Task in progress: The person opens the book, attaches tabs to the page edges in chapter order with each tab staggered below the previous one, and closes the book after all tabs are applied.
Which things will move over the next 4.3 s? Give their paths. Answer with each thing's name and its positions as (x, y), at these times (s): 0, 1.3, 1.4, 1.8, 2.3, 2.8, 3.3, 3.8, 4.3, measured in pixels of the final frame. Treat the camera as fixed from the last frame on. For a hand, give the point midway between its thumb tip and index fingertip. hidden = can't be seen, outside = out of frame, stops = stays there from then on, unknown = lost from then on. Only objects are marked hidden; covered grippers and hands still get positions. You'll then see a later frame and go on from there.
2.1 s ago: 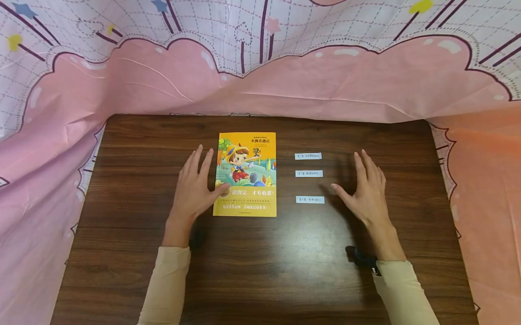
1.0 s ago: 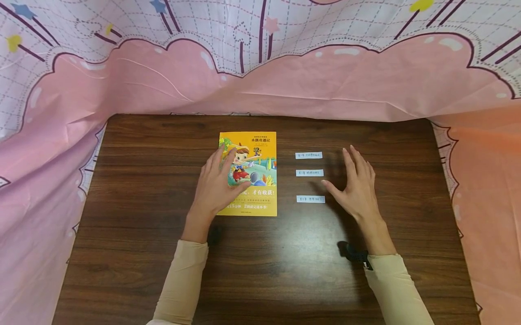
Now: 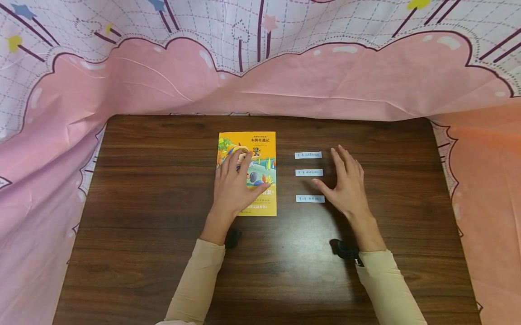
left hand: (264, 168) (277, 174) (278, 175) (279, 177) (278, 177) (277, 177) (277, 177) (272, 175) (268, 173)
right hand: (325, 165) (319, 165) (317, 166) (310, 166) (307, 167) (306, 168) (306, 168) (306, 168) (291, 169)

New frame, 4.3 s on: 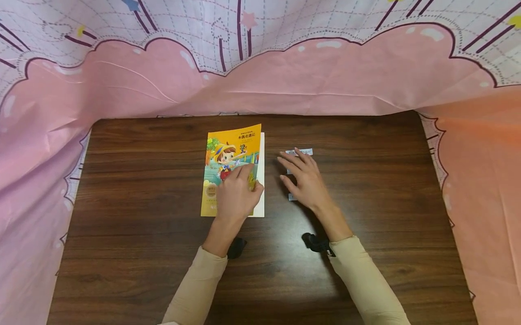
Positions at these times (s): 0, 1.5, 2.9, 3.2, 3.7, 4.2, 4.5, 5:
yellow illustrated book: (234, 172) (231, 174) (208, 172) stops
left hand: (259, 173) (240, 156) (176, 163) (176, 168) (177, 172) (186, 179) (189, 182) unknown
right hand: (282, 167) (237, 191) (251, 192) (250, 192) (251, 194) (244, 192) (234, 189) (213, 184)

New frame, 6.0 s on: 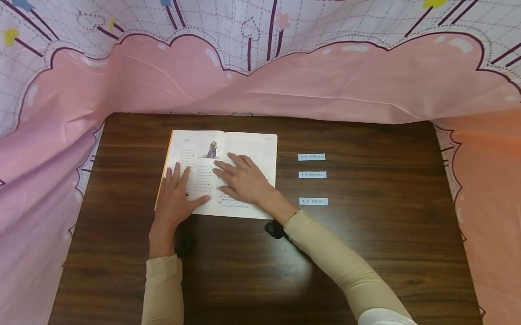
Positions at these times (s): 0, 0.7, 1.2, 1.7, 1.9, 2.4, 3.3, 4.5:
right hand: (221, 179) (219, 158) (219, 155) (219, 155) (219, 156) (220, 156) (238, 157) (252, 158)

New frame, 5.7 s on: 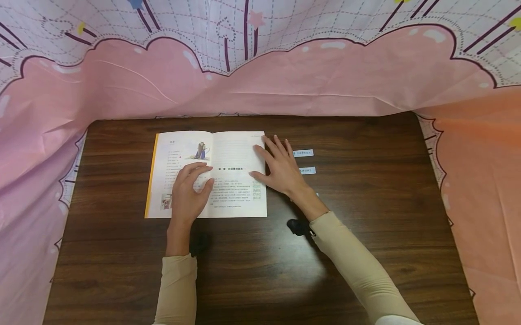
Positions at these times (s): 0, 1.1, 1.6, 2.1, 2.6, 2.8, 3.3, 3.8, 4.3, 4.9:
left hand: (217, 174) (224, 173) (231, 171) (237, 168) (241, 167) (244, 166) (244, 167) stops
right hand: (257, 159) (276, 156) (287, 155) (293, 154) (306, 151) (312, 149) stops

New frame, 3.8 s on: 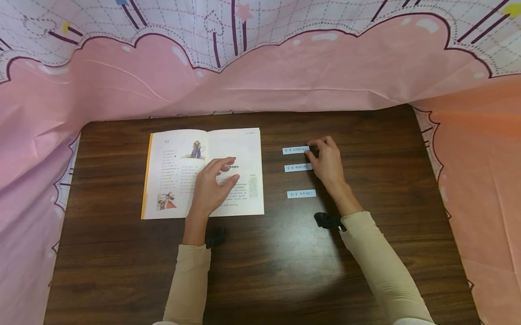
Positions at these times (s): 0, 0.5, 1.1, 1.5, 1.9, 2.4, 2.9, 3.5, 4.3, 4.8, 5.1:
light blue handwritten chapter tab: (296, 150) (296, 149) (296, 148) (297, 147) (296, 147) (294, 148) (293, 147) (290, 146) (284, 145) (280, 143) (277, 143)
left hand: (241, 167) (243, 168) (243, 166) (245, 165) (246, 164) (248, 163) (251, 163) (255, 160) (256, 152) (259, 149) (259, 148)
right hand: (310, 150) (309, 149) (309, 149) (311, 147) (310, 147) (307, 147) (306, 147) (303, 147) (298, 145) (294, 144) (291, 143)

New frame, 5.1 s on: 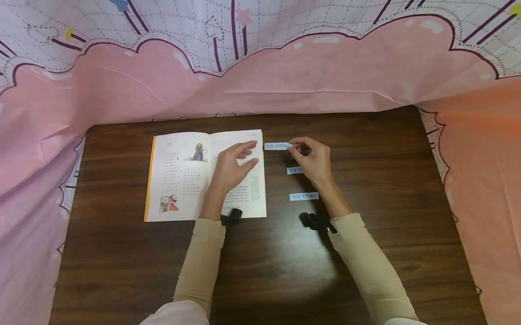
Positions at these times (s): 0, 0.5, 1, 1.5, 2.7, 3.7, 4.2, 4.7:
light blue handwritten chapter tab: (278, 146) (272, 144) stops
right hand: (293, 146) (287, 144) (285, 140) stops

